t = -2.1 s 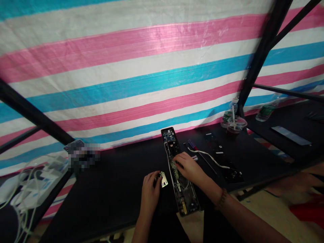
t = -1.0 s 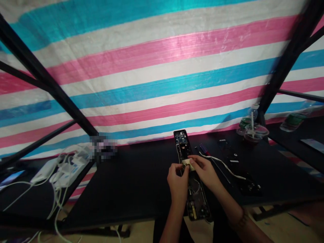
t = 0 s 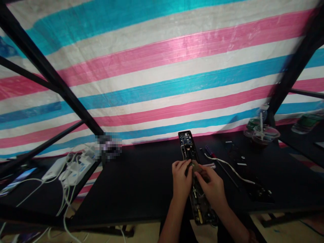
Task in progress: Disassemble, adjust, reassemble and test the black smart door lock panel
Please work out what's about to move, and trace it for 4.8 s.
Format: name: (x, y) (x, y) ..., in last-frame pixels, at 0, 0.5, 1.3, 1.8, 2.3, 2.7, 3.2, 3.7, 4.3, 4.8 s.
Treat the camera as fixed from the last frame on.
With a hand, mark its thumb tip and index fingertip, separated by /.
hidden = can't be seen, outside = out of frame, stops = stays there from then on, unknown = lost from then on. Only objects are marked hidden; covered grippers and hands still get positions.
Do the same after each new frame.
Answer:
left hand: (190, 167)/(192, 160) (192, 170)/(196, 164) (192, 174)/(196, 163) (191, 176)/(184, 165) (195, 175)/(184, 165) (192, 175)/(184, 164) stops
right hand: (197, 173)/(196, 167) (197, 180)/(197, 176) (198, 176)/(198, 169) (195, 175)/(198, 164) (198, 173)/(199, 164) (198, 174)/(198, 164) (197, 174)/(196, 167) (196, 174)/(195, 168) stops

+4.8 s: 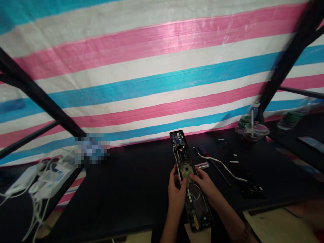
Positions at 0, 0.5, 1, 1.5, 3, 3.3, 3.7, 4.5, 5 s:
white connector cable: (225, 167) (225, 167) (225, 167) (218, 160) (214, 169) (216, 170) hidden hidden (199, 188)
left hand: (186, 177)/(177, 166) (186, 176)/(178, 165) (163, 174)/(159, 168) (181, 179)/(178, 171) (181, 181)/(179, 171) (181, 181)/(179, 171) (182, 181)/(180, 171) (181, 181)/(180, 172) (189, 185)/(186, 175)
right hand: (190, 174)/(189, 169) (191, 173)/(189, 169) (205, 168)/(204, 164) (218, 160)/(215, 158) (183, 145)/(184, 146) (184, 145)/(184, 147) (184, 145)/(184, 147) (186, 146)/(184, 142) (195, 170)/(191, 160)

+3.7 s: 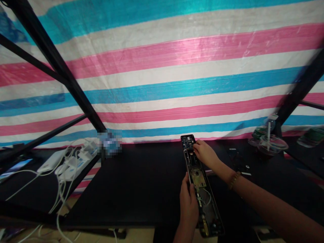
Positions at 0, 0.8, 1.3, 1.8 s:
white connector cable: hidden hidden (211, 191) (198, 180)
left hand: (192, 184)/(189, 174) (191, 183)/(189, 174) (200, 187)/(196, 177) (185, 184)/(192, 184)
right hand: (194, 149)/(194, 151) (196, 150)/(194, 146) (206, 174)/(202, 165) (252, 202)/(252, 191)

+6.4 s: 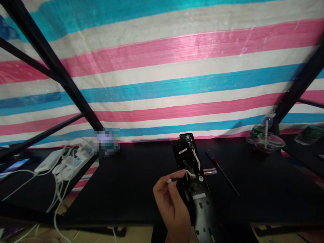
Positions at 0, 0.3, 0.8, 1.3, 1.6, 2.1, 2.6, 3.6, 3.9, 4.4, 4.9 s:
white connector cable: (192, 174) (196, 181) (206, 186) stops
left hand: (172, 186)/(170, 180) (182, 212)/(179, 204) outside/(198, 230) (193, 176)/(186, 164) (191, 176)/(184, 165) (191, 178)/(188, 165) (193, 178)/(185, 163) (191, 176)/(185, 164) (191, 177)/(187, 165) stops

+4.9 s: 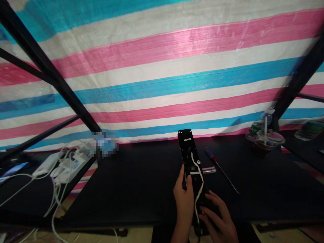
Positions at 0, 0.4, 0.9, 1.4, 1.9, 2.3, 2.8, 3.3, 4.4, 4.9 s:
screwdriver with red and purple handle: (220, 168) (220, 168) (220, 168) (220, 168) (220, 168) (220, 168) (220, 168) (219, 168) (263, 199) (254, 210)
left hand: (188, 176)/(184, 167) (189, 174)/(185, 163) (189, 175)/(185, 165) (189, 177)/(184, 167) (189, 179)/(187, 173) (190, 181)/(187, 174) (191, 183)/(187, 175) (158, 173)/(160, 168) (160, 168)/(161, 169) (181, 190)/(180, 189)
right hand: (204, 215)/(200, 210) (205, 215)/(201, 211) (205, 218)/(201, 215) (205, 221)/(201, 216) (203, 219)/(200, 216) (206, 223)/(199, 216) (203, 222)/(202, 219) (216, 164)/(219, 163) (255, 197)/(253, 194) (247, 211)/(243, 208)

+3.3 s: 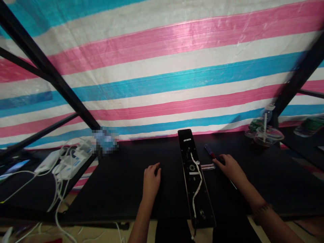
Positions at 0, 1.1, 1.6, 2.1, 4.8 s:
screwdriver with red and purple handle: (218, 164) (260, 193) (251, 203) (254, 205) (229, 199)
tiny dark screw: hidden hidden (184, 190) (189, 198) hidden
left hand: (158, 169)/(160, 164) (159, 164)/(161, 165) (181, 185)/(179, 185) (187, 196)/(182, 199) (200, 203)/(201, 200)
right hand: (215, 160)/(218, 159) (253, 192)/(251, 189) (244, 205)/(240, 202) (248, 206)/(244, 205) (232, 196)/(230, 194)

